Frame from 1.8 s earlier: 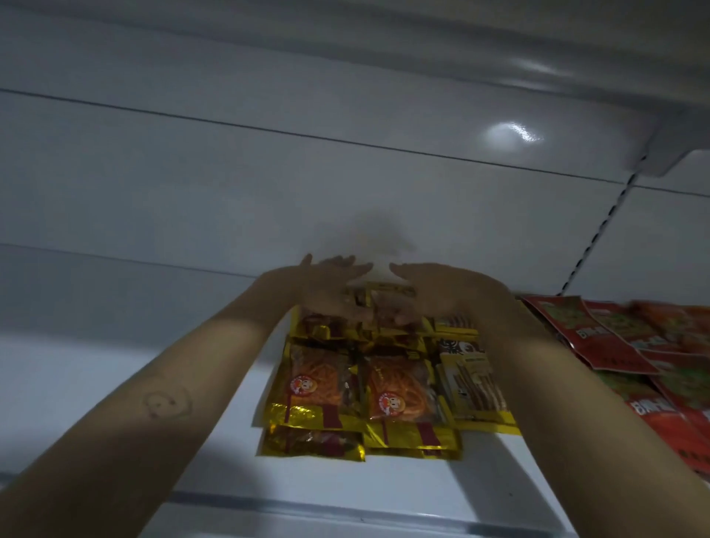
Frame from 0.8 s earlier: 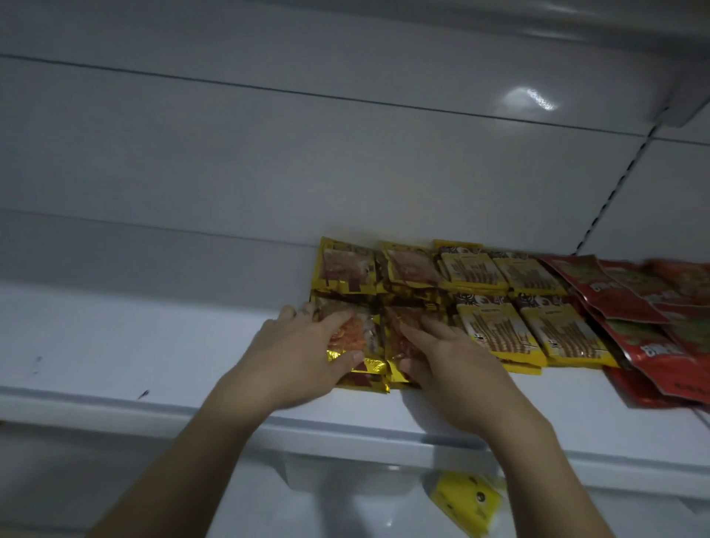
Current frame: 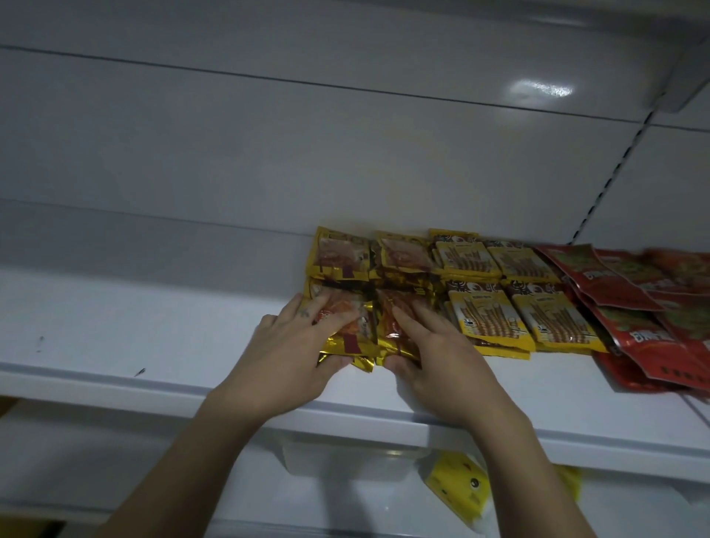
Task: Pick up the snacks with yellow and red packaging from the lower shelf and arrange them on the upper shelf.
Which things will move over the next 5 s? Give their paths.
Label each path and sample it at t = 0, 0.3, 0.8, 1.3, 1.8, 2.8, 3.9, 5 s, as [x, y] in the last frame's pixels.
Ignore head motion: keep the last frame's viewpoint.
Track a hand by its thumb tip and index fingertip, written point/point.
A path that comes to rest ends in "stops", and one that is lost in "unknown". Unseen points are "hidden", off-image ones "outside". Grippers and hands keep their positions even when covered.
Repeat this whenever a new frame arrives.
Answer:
left hand: [354, 350]/[361, 300] [358, 352]/[357, 292] [458, 309]/[447, 256] [490, 262]/[471, 250] [537, 345]/[520, 286] [528, 341]/[527, 302] [636, 284]/[614, 263] [687, 376]/[654, 331]
right hand: [381, 350]/[393, 293] [380, 343]/[395, 286] [492, 309]/[487, 264] [516, 271]/[513, 260] [562, 326]/[532, 279] [556, 334]/[529, 288] [656, 278]/[632, 262] outside/[707, 337]

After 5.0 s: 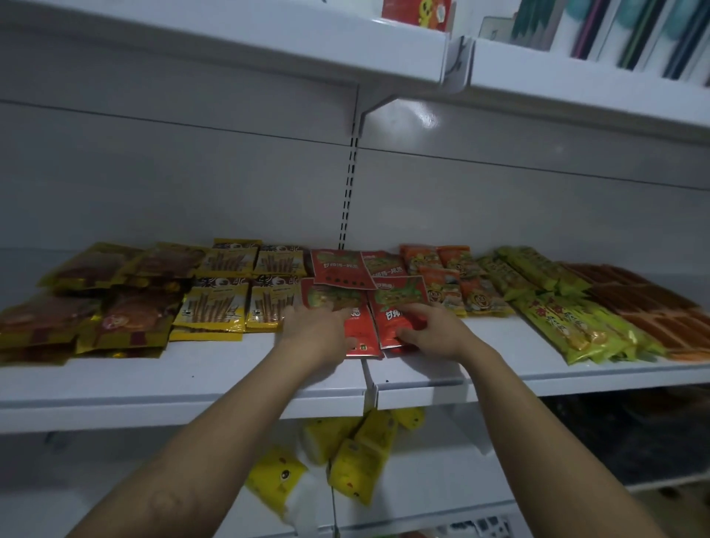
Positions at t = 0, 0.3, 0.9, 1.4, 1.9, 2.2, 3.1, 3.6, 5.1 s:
left hand: [359, 336]/[352, 305] [367, 339]/[368, 310] [373, 325]/[364, 299] [422, 305]/[405, 283] [467, 299]/[461, 277] [466, 301]/[448, 281] [442, 269]/[432, 251] [458, 301]/[450, 287] [570, 258]/[543, 256]
right hand: [395, 333]/[395, 306] [400, 331]/[396, 308] [405, 324]/[403, 303] [430, 314]/[427, 290] [469, 295]/[459, 284] [471, 297]/[461, 290] [454, 267]/[451, 261] [482, 302]/[473, 284] [552, 264]/[545, 259]

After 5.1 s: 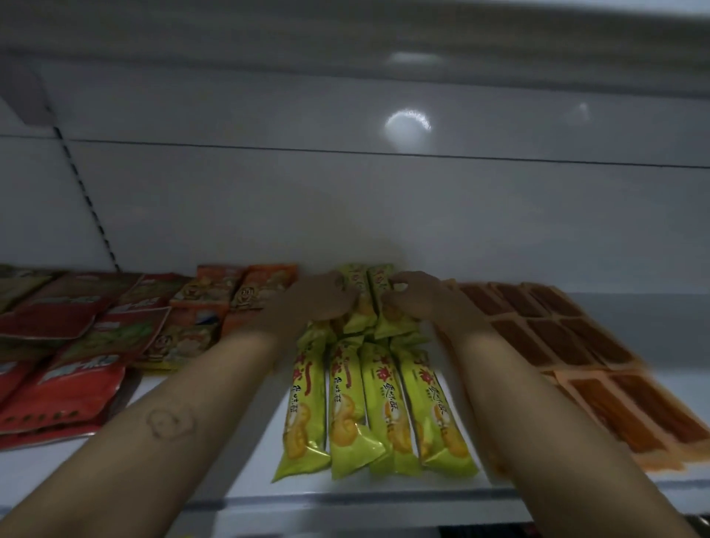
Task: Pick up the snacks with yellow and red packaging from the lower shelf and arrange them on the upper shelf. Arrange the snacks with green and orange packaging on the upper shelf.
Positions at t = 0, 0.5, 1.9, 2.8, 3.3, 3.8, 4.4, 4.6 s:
left hand: [363, 289]/[348, 283] [361, 373]/[324, 347] [503, 337]/[472, 323] [478, 301]/[456, 286] [549, 351]/[529, 321] [611, 439]/[582, 387] [644, 460]/[554, 395] [655, 479]/[567, 402]
right hand: [384, 292]/[391, 282] [405, 369]/[410, 335] [560, 335]/[544, 308] [562, 299]/[552, 287] [595, 346]/[574, 328] [632, 429]/[591, 383] [673, 431]/[636, 389] [686, 446]/[648, 379]

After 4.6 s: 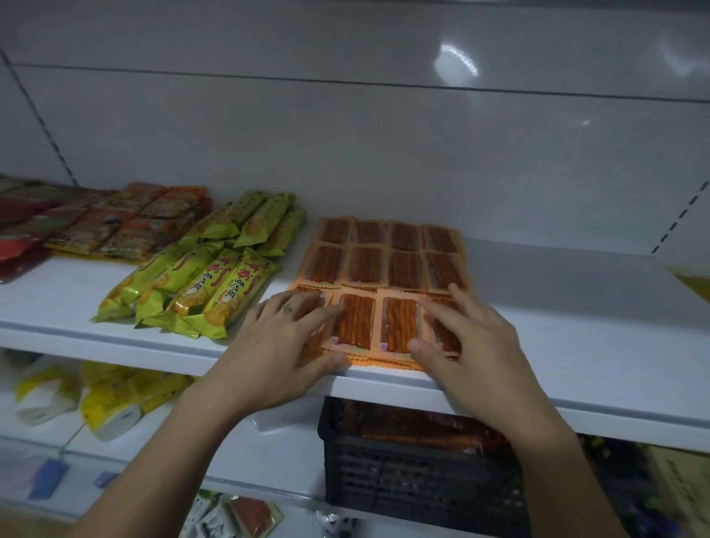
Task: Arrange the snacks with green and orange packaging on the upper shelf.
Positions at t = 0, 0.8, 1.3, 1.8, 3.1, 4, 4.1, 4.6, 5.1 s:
orange spicy strip packet: [369, 233] [369, 233] [369, 233] [369, 233] [369, 233] [369, 233] [369, 233] [365, 234] [377, 197]
left hand: [349, 355]/[346, 305] [345, 349]/[346, 303] [207, 319]/[224, 275] [154, 315]/[180, 279] [244, 289]/[256, 251] [337, 255]/[326, 241] [356, 252]/[337, 239] [358, 219]/[350, 204] [357, 198]/[349, 186]
right hand: [402, 340]/[410, 287] [356, 334]/[353, 286] [216, 318]/[232, 277] [157, 308]/[192, 281] [294, 301]/[308, 257] [366, 269]/[365, 256] [380, 261]/[378, 256] [402, 250]/[395, 241] [381, 200]/[382, 186]

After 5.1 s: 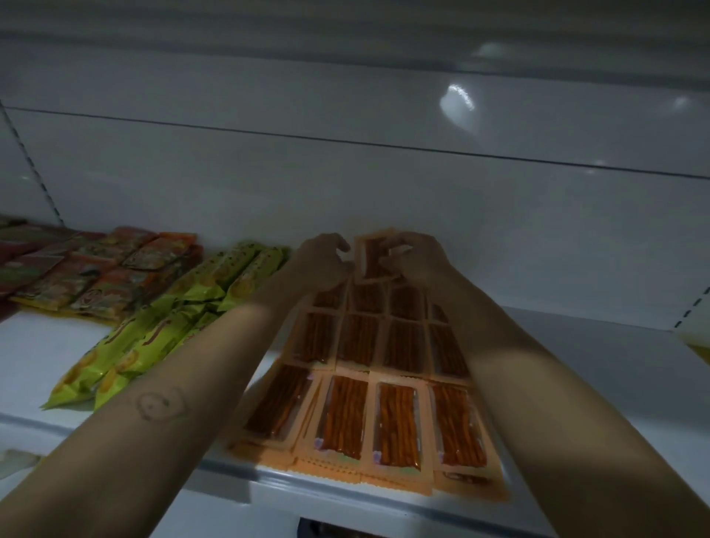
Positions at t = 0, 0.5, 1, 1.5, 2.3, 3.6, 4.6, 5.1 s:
orange spicy strip packet: [376, 256] [341, 286] [365, 295] [365, 295] [365, 295] [366, 284] [369, 294] [370, 296]
left hand: [354, 261]/[346, 246] [339, 294]/[332, 286] [354, 300]/[362, 284] [350, 325]/[359, 301] [328, 349]/[303, 337] [364, 296]/[358, 281] [369, 288]/[376, 268] [338, 356]/[328, 337]
right hand: [380, 265]/[381, 250] [328, 291]/[332, 286] [414, 292]/[412, 291] [429, 329]/[416, 316] [434, 351]/[452, 344] [451, 302]/[460, 300] [435, 300]/[438, 286] [377, 377]/[377, 347]

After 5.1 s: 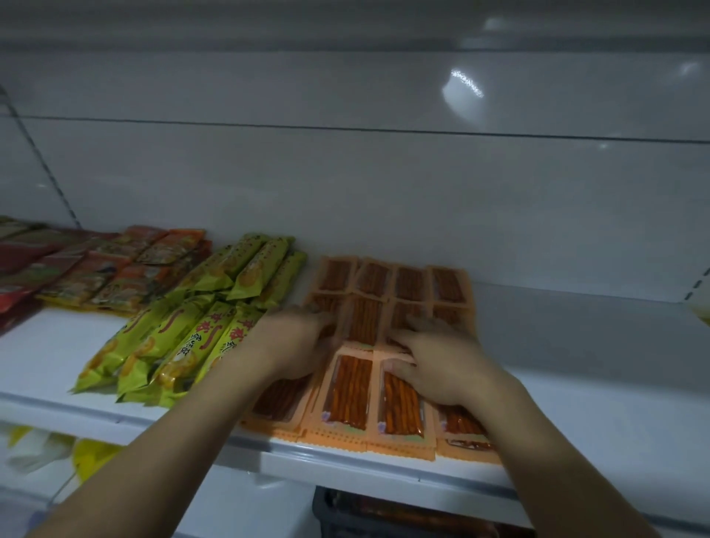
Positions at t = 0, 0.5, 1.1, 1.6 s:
left hand: [344, 337]/[335, 321] [339, 341]/[330, 318] [354, 396]/[351, 340] [342, 405]/[338, 360]
right hand: [383, 356]/[383, 328] [386, 359]/[385, 326] [405, 391]/[413, 335] [405, 405]/[408, 352]

